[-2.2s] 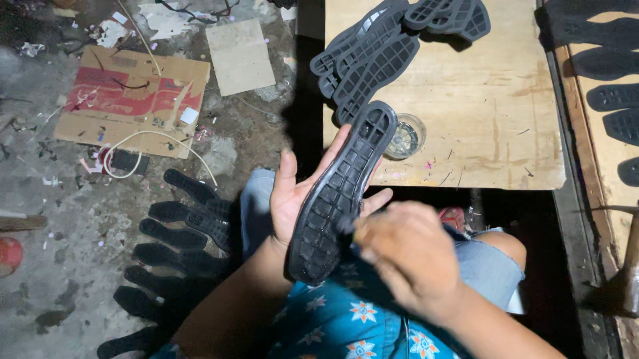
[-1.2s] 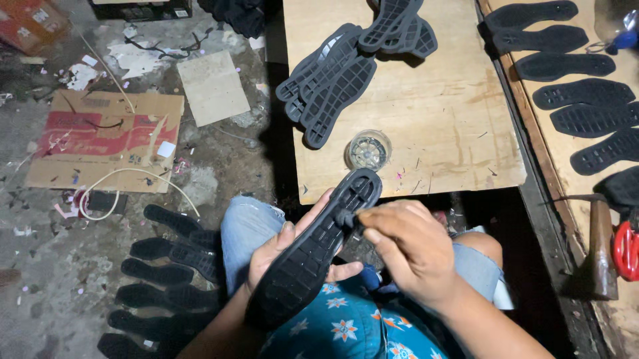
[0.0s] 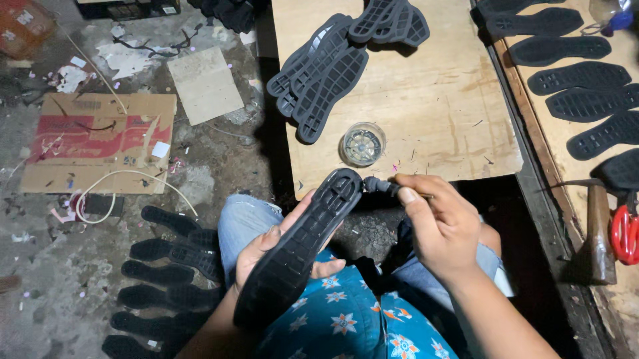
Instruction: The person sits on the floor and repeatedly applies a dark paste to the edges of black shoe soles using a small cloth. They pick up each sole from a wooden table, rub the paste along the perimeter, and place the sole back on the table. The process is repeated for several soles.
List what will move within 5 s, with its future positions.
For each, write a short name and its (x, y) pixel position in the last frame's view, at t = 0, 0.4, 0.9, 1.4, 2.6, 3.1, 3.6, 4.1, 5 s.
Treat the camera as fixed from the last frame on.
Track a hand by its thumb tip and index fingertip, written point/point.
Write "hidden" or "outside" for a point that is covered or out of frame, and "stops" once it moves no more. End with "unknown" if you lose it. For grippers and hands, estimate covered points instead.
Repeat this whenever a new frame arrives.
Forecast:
black rubber shoe sole: (298, 249) (300, 248) (304, 210) (296, 214) (290, 159) outside outside outside outside
small cloth-wrapped applicator stick: (380, 186) (387, 178) (317, 270) (330, 259) (398, 218) hidden hidden hidden (426, 218)
left hand: (272, 228)/(317, 196) (271, 221)/(323, 196) (257, 181)/(308, 158) (259, 176)/(300, 164) (322, 176)/(321, 143) outside outside outside (315, 108)/(302, 110)
right hand: (404, 196)/(401, 183) (410, 186)/(405, 175) (340, 279)/(333, 266) (357, 263)/(348, 252) (410, 214)/(406, 213) (398, 204)/(399, 204) (451, 187)/(452, 189) (403, 187)/(403, 190) (444, 219)/(435, 206)

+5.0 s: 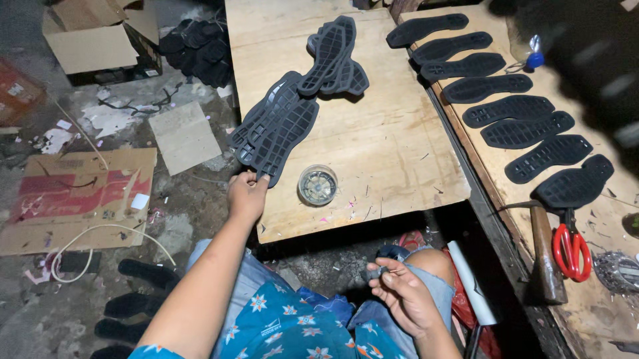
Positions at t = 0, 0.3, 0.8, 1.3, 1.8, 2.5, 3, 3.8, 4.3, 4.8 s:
black rubber shoe sole: (287, 140) (288, 142) (251, 161) (180, 339) outside (206, 341) (221, 327) (222, 319) (223, 312) (230, 291)
small cloth-wrapped applicator stick: (372, 273) (366, 264) (361, 255) (332, 269) (309, 214) (307, 188) (247, 242) (269, 251) (247, 274) (233, 316)
left hand: (268, 178)/(257, 178) (263, 174)/(263, 182) (212, 182)/(209, 178) (125, 263)/(173, 250) (136, 306)/(178, 290) (157, 353)/(206, 284) (159, 349)/(230, 259) (154, 354)/(222, 259) (158, 346)/(229, 259) (173, 307)/(229, 241)
right hand: (387, 274)/(380, 261) (379, 265)/(375, 253) (375, 258)/(367, 250) (338, 271)/(340, 260) (322, 220)/(322, 208) (314, 186)/(317, 176) (268, 261)/(262, 247) (289, 251)/(286, 242) (271, 277)/(266, 270) (256, 320)/(252, 310)

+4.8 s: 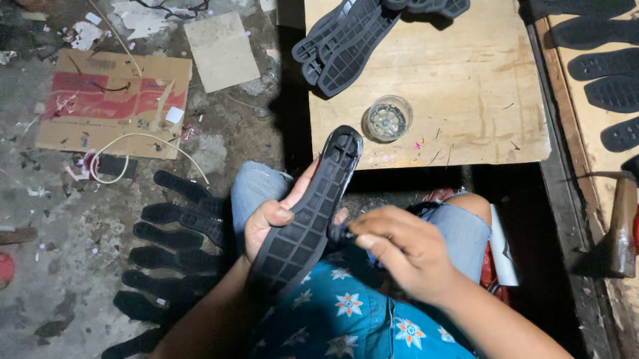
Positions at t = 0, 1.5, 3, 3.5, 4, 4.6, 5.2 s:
black rubber shoe sole: (308, 211) (339, 164) (340, 199) (340, 217) (338, 221) (331, 164) (323, 161)
small cloth-wrapped applicator stick: (341, 232) (325, 236) (346, 188) (348, 201) (359, 187) (313, 228) (358, 193)
left hand: (284, 214)/(326, 158) (317, 156)/(345, 110) (278, 156)/(363, 143) (289, 169)/(371, 159) (302, 176)/(369, 166) (284, 125)/(328, 105) (267, 127)/(330, 101)
right hand: (367, 240)/(361, 230) (349, 253)/(348, 241) (360, 234)/(354, 212) (372, 220)/(369, 205) (389, 196)/(387, 184) (341, 263)/(331, 243) (379, 215)/(374, 204)

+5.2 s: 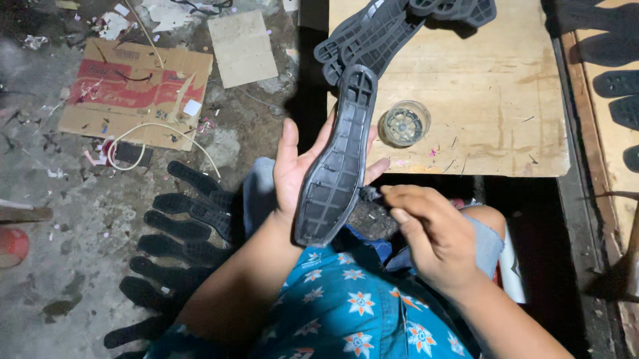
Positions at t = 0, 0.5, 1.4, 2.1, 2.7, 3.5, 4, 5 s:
black rubber shoe sole: (337, 160) (334, 213) (340, 192) (340, 180) (474, 159) (523, 129) (515, 123) (515, 123)
black rubber shoe sole: (381, 40) (381, 40) (381, 40) (381, 40) (381, 40) (381, 40) (381, 40) (285, 181)
small cloth-wrapped applicator stick: (371, 193) (439, 151) (342, 243) (363, 234) (436, 211) (441, 201) (455, 189) (428, 109)
left hand: (285, 121)/(349, 100) (321, 188)/(377, 160) (302, 148)/(372, 142) (319, 136)/(367, 129) (491, 156)/(517, 146) (540, 111)/(556, 97) (389, 82)/(387, 41) (296, 201)/(296, 154)
right hand: (392, 217)/(387, 206) (469, 164)/(457, 153) (366, 251)/(365, 238) (400, 239)/(396, 229) (447, 200)/(438, 202) (455, 190)/(447, 193) (462, 190)/(458, 181) (435, 117)/(435, 106)

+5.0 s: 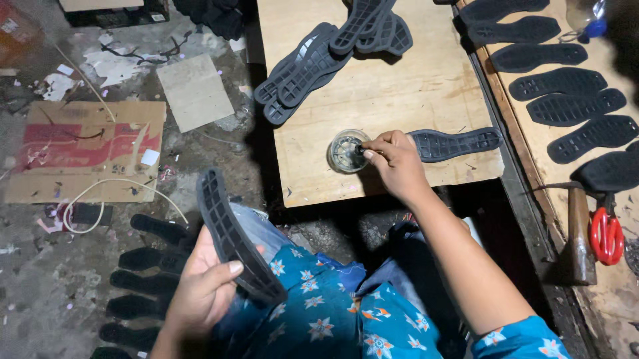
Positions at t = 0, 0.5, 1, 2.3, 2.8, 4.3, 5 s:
black rubber shoe sole: (235, 239) (247, 260) (283, 257) (300, 248) (265, 237) (296, 212) (315, 180)
small cloth-wrapped applicator stick: (360, 150) (356, 147) (347, 186) (297, 248) (357, 156) (318, 248) (305, 269)
left hand: (239, 267)/(237, 216) (221, 264)/(257, 225) (262, 246)/(297, 195) (253, 227)/(304, 197) (229, 241)/(280, 202) (260, 225)/(304, 168) (275, 194)/(314, 139)
right hand: (368, 156)/(366, 146) (368, 152)/(365, 142) (376, 202)/(367, 187) (314, 261)/(310, 245) (369, 158)/(366, 150) (345, 247)/(334, 238) (340, 277)/(332, 262)

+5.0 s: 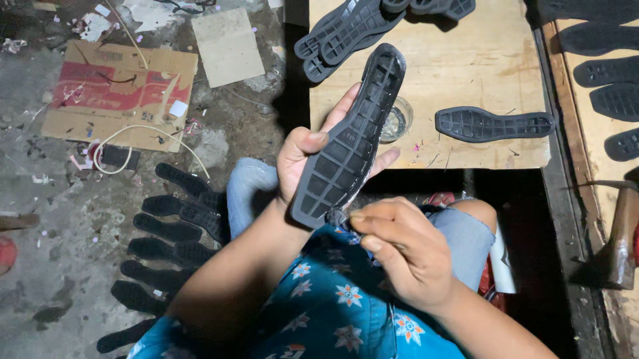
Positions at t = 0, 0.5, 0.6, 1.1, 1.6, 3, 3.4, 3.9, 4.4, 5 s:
black rubber shoe sole: (349, 140) (349, 148) (351, 153) (359, 168) (363, 181) (348, 213) (337, 216) (333, 217) (341, 188) (353, 161)
small cloth-wrapped applicator stick: (339, 217) (334, 225) (327, 234) (329, 221) (338, 203) (386, 164) (430, 152) (411, 156) (320, 245) (323, 218)
left hand: (318, 136)/(363, 87) (324, 137)/(360, 91) (328, 138)/(363, 97) (346, 157)/(374, 118) (307, 144)/(382, 137) (312, 222)/(376, 163) (300, 229)/(366, 169) (293, 222)/(363, 172) (300, 171)/(358, 139) (301, 135)/(362, 111)
right hand: (374, 230)/(368, 214) (361, 247)/(356, 233) (357, 254)/(352, 240) (343, 262)/(344, 241) (359, 250)/(348, 228) (411, 188)/(411, 173) (460, 152)/(450, 146) (425, 172)/(419, 163) (343, 249)/(343, 237) (347, 242)/(345, 227)

